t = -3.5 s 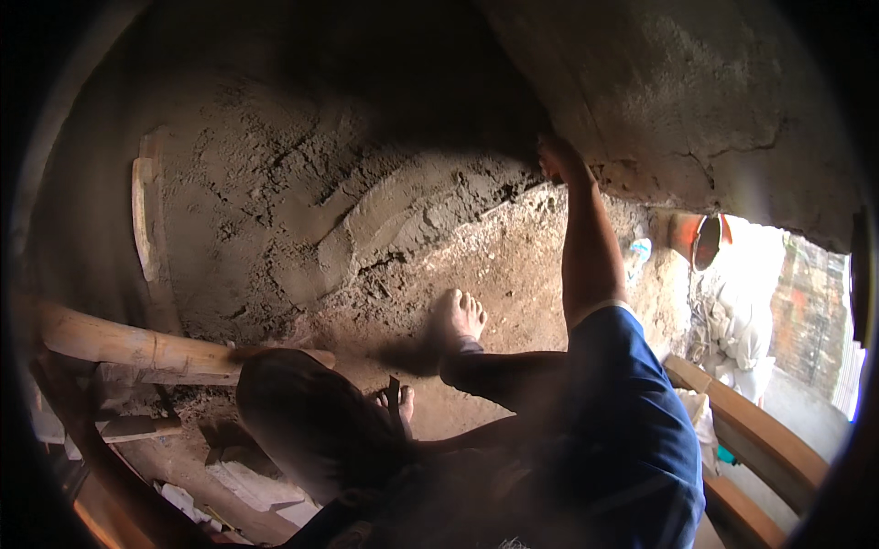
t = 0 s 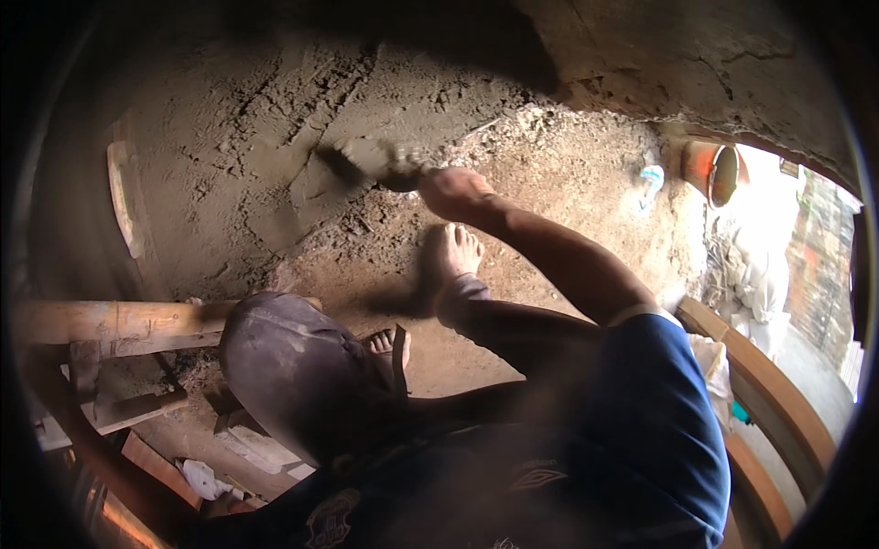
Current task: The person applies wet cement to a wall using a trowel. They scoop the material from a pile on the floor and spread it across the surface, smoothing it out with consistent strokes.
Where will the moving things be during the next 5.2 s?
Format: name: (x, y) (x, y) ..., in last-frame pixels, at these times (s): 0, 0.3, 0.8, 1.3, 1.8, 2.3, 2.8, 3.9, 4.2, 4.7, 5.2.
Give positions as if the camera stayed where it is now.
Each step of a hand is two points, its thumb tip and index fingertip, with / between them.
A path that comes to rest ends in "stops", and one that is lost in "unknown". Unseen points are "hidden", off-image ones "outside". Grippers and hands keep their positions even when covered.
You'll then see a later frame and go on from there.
metal masonry trowel: (385, 163) (431, 109) (352, 146) (413, 51) (325, 123) (367, 43) hidden (479, 137) (511, 121) (517, 109) (523, 93)
right hand: (432, 190)/(438, 187) (456, 122)/(463, 128) (408, 170)/(407, 157) (432, 71)/(444, 81) (384, 137)/(374, 120) (376, 81)/(388, 71) (415, 50)/(425, 47) (498, 154)/(496, 178) (519, 156)/(518, 169) (512, 128)/(512, 137) (476, 127)/(499, 107)

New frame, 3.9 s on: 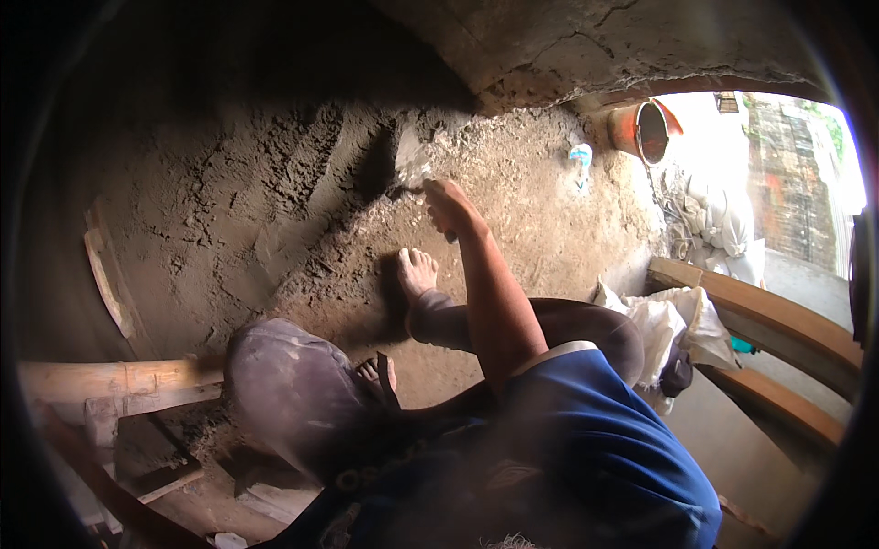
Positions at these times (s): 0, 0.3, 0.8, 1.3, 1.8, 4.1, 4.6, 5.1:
metal masonry trowel: (411, 165) (439, 144) (443, 131) (444, 116) (348, 78) (271, 242) (292, 161) (254, 129)
right hand: (430, 176)/(434, 198) (453, 173)/(455, 185) (441, 150)/(444, 158) (410, 157)/(426, 134) (337, 81)/(340, 87) (316, 247)/(320, 244) (341, 168)/(334, 159) (281, 130)/(293, 124)

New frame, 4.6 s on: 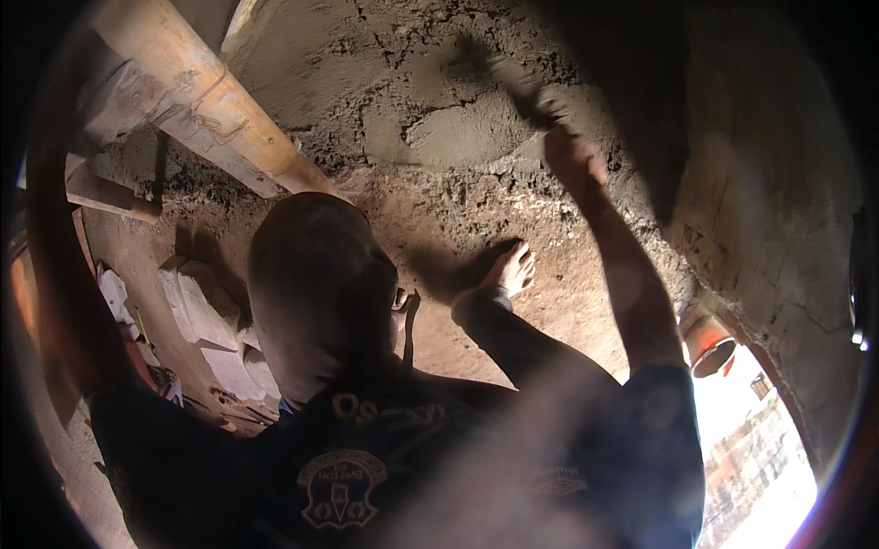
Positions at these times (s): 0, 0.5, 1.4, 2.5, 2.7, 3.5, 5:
metal masonry trowel: (529, 96) (528, 39) (634, 122) (556, 101) (547, 85) (502, 17) (575, 5)
right hand: (554, 147)/(558, 135) (546, 67)/(555, 74) (628, 128)/(622, 128) (583, 134)/(587, 143) (623, 94)/(625, 99) (526, 46)/(524, 51) (581, 26)/(582, 34)

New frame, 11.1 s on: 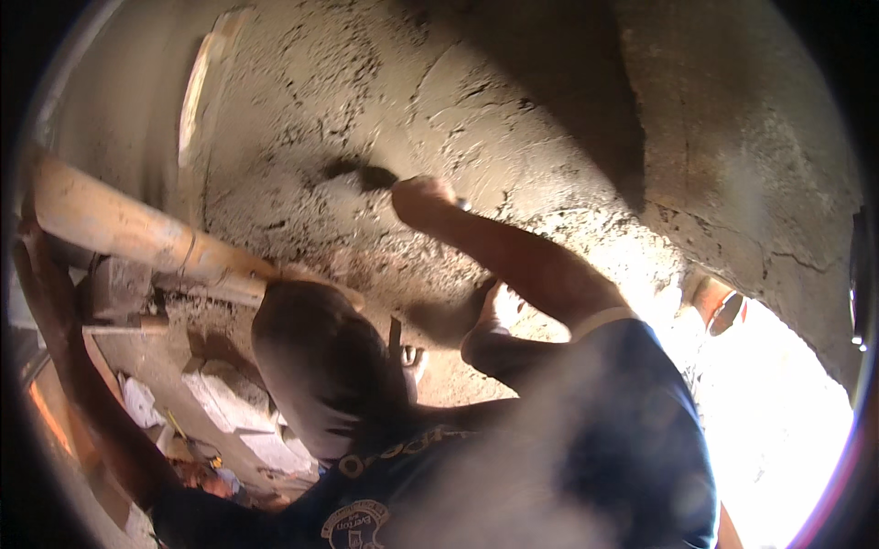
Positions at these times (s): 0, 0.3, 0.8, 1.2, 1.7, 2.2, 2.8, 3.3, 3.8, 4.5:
metal masonry trowel: (371, 174) (533, 109) (427, 166) (601, 147) (531, 105) (595, 144) (602, 153) (527, 126) (436, 111) (396, 126)
right hand: (402, 195)/(408, 188) (550, 133)/(553, 132) (467, 196)/(475, 186) (596, 155)/(591, 159) (533, 114)/(531, 125) (597, 144)/(594, 152) (598, 149)/(601, 163) (528, 141)/(527, 159) (462, 138)/(464, 134) (434, 155)/(436, 152)

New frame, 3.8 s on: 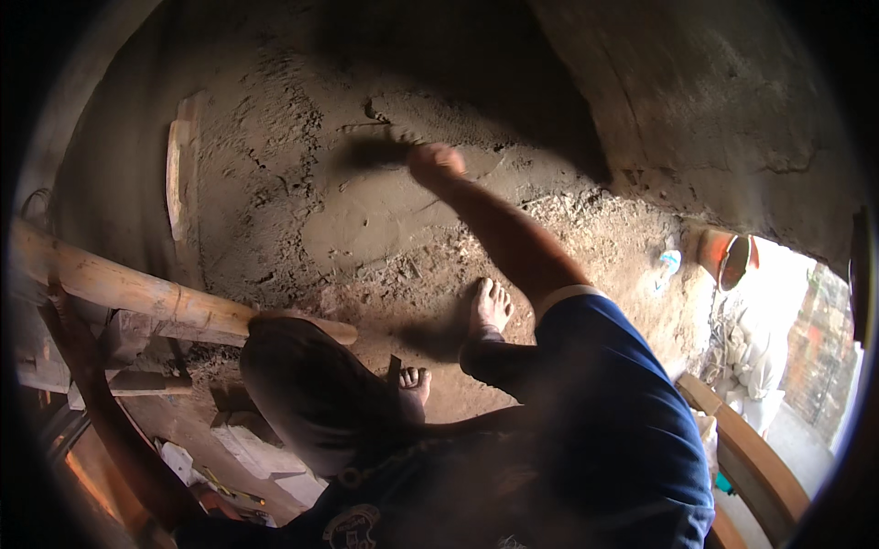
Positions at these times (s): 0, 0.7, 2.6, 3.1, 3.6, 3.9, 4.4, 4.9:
metal masonry trowel: (391, 141) (360, 164) (573, 201) (546, 243) (554, 259) (495, 134) (415, 94) (364, 71)
left hand: (57, 289)/(49, 276) (54, 315)/(58, 293) unknown
right hand: (420, 160)/(423, 155) (399, 182)/(403, 179) (586, 223)/(590, 240) (561, 265)/(563, 276) (565, 274)/(568, 279) (514, 159)/(514, 160) (443, 119)/(445, 121) (389, 97)/(394, 100)

